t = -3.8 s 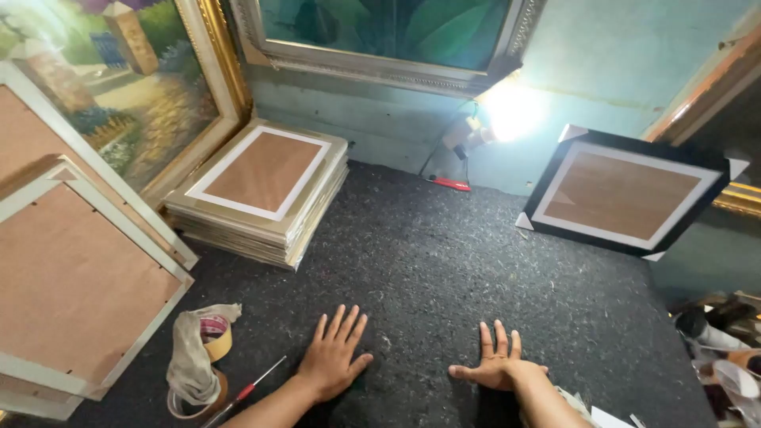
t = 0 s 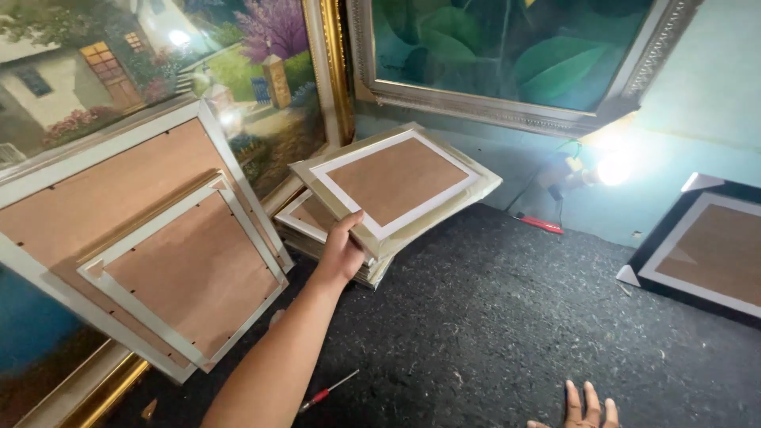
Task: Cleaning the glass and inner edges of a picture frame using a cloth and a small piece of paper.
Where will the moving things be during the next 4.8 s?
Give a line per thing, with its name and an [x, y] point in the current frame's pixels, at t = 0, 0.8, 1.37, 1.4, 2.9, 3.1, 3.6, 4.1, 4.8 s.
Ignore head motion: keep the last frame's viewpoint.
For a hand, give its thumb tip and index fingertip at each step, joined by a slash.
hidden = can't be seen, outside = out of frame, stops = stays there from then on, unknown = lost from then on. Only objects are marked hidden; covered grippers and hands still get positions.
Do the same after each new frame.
gold picture frame with white mat: [396, 181] [509, 381] [500, 399] [499, 401] outside outside outside [535, 420] [533, 414]
gray-green cleaning cloth: outside outside outside outside outside outside outside outside [530, 322]
left hand: [362, 212]/[365, 208] [408, 360]/[431, 369] [421, 370]/[413, 363] [421, 371]/[410, 363] [440, 370]/[476, 378] [420, 351]/[456, 364] [453, 346]/[511, 368] [463, 346]/[507, 362] [472, 353]/[472, 321]
right hand: [531, 419]/[570, 386] outside outside outside outside outside outside outside [508, 290]/[504, 284]

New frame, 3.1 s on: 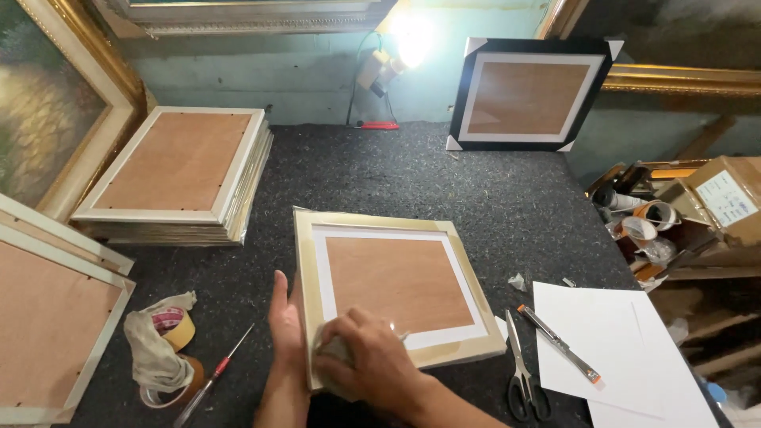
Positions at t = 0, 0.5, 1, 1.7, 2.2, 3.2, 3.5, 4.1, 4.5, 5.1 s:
gold picture frame with white mat: [397, 288] [395, 283] [392, 275] [393, 270] [395, 266] [391, 273] [386, 281] [385, 289] [389, 286] [391, 285]
gray-green cleaning cloth: [337, 354] [405, 306] [479, 290] [372, 205] [389, 221] [344, 303] [442, 319] [369, 352] [504, 349] [577, 328]
left hand: [280, 271]/[318, 266] [297, 249]/[363, 246] [305, 243]/[357, 243] [324, 249]/[322, 224] [319, 255]/[308, 237] [309, 258]/[338, 268] [308, 261]/[314, 238] [302, 275]/[305, 252] [317, 272]/[311, 253] [316, 291]/[306, 277]
right hand: [317, 361]/[324, 342] [393, 297]/[399, 289] [469, 283]/[475, 277] [349, 186]/[347, 183] [361, 195]/[360, 189] [312, 307]/[307, 284] [433, 311]/[431, 302] [327, 376]/[317, 361] [502, 352]/[488, 332] [496, 304]/[497, 296]

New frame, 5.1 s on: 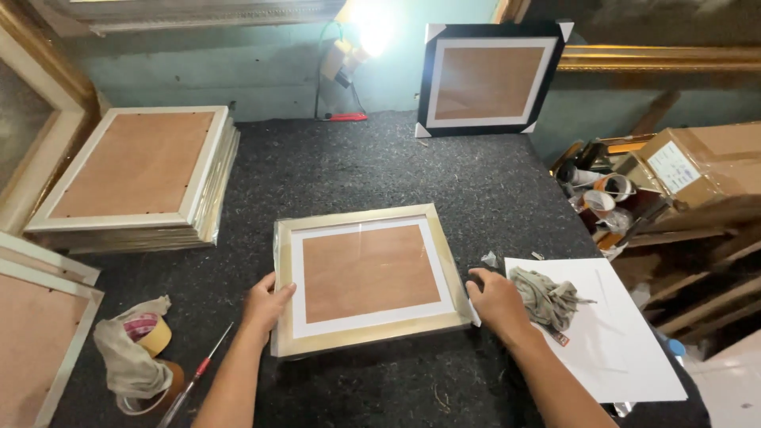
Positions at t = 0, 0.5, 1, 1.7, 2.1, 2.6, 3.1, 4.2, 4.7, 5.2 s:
bunch of clear plastic film strips: hidden hidden hidden [289, 282] [352, 292] [380, 294] [330, 291] [347, 297] [375, 279] [388, 270]
left hand: [294, 284]/[283, 272] [283, 312]/[279, 310] [285, 313]/[277, 309] [303, 316]/[294, 314] [367, 318]/[364, 311] [402, 321]/[411, 325] [339, 298]/[345, 299] [348, 303]/[348, 309] [389, 271]/[387, 294] [404, 277]/[410, 281]
right hand: [469, 280]/[470, 273] [462, 282]/[462, 287] [466, 288]/[464, 285] [458, 295]/[460, 288] [430, 295]/[431, 272] [401, 335]/[387, 318] [466, 332]/[463, 315] [425, 210]/[424, 217] [410, 324]/[421, 328] [433, 316]/[422, 303]

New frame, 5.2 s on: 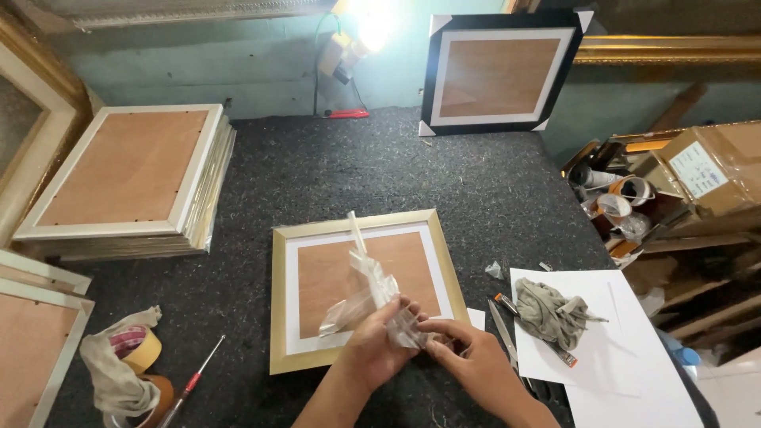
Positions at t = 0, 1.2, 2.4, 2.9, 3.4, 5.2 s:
bunch of clear plastic film strips: [380, 291] [304, 331] [372, 288] [418, 300] [431, 317] [422, 322]
left hand: [399, 297]/[404, 302] [325, 329]/[333, 331] [391, 286]/[403, 299] [434, 348]/[421, 363] [393, 345]/[370, 372] [387, 328]/[391, 337]
right hand: [427, 346]/[416, 330] [431, 209]/[429, 206] [404, 324]/[403, 327] [402, 328]/[392, 341] [449, 264]/[451, 282] [394, 301]/[394, 312]

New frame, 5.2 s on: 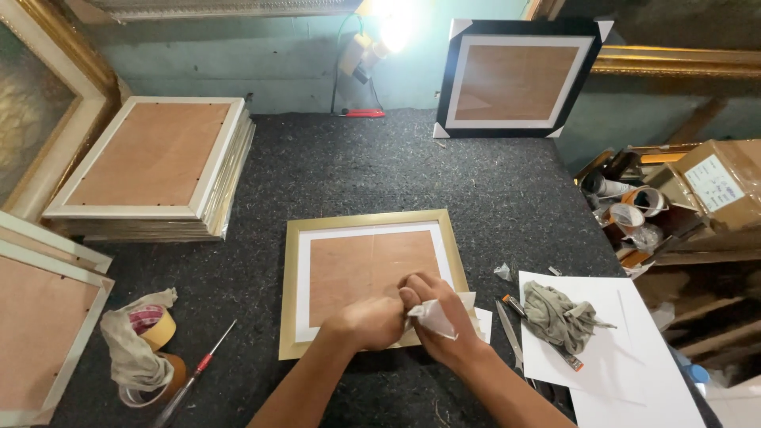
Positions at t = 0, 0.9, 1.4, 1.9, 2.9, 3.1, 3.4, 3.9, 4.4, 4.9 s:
bunch of clear plastic film strips: [430, 315] [439, 307] [429, 295] [414, 283] [426, 278] [427, 284] [423, 276] [415, 286] [411, 230] [437, 257]
left hand: [396, 320]/[399, 330] [436, 301]/[436, 295] [421, 290]/[421, 292] [415, 281]/[402, 282] [422, 284]/[418, 256] [420, 290]/[419, 275] [407, 283]/[403, 270] [373, 286]/[360, 252] [365, 267]/[342, 244] [377, 267]/[403, 285]
right hand: [405, 291]/[405, 303] [415, 258]/[422, 276] [418, 256]/[431, 282] [415, 289]/[411, 285] [435, 287]/[422, 250] [427, 297]/[420, 260] [435, 287]/[435, 276] [454, 289]/[453, 280] [477, 262]/[495, 255] [427, 287]/[421, 278]

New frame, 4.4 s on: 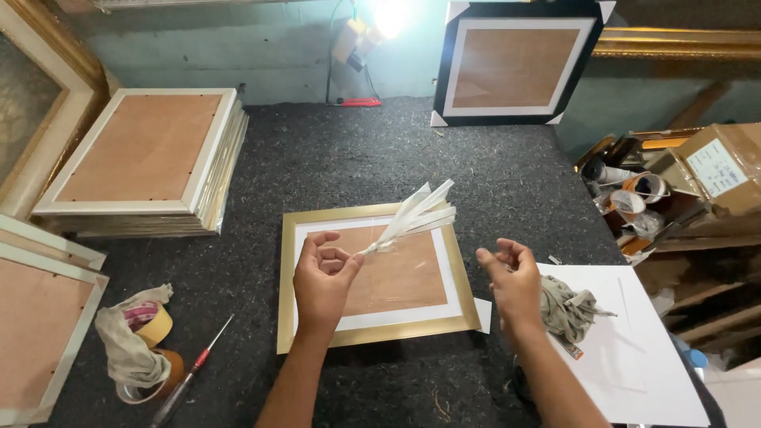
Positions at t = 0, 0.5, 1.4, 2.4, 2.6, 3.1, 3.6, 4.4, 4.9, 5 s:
bunch of clear plastic film strips: [407, 222] [434, 249] [388, 279] [409, 280] [406, 276] [426, 275] [407, 260] [404, 282] [404, 262] [404, 262]
left hand: [360, 261]/[336, 237] [372, 261]/[400, 279] [370, 261]/[375, 263] [410, 299]/[405, 272] [405, 296]/[398, 282] [423, 297]/[420, 284] [406, 276]/[400, 277] [407, 282]/[408, 275] [402, 261]/[399, 250] [405, 261]/[401, 248]
right hand: [475, 253]/[494, 246] [424, 280]/[417, 271] [427, 290]/[411, 289] [412, 282]/[412, 300] [395, 289]/[403, 294] [417, 261]/[431, 285] [427, 270]/[436, 262] [419, 281]/[406, 270] [416, 269]/[418, 259] [418, 269]/[418, 260]

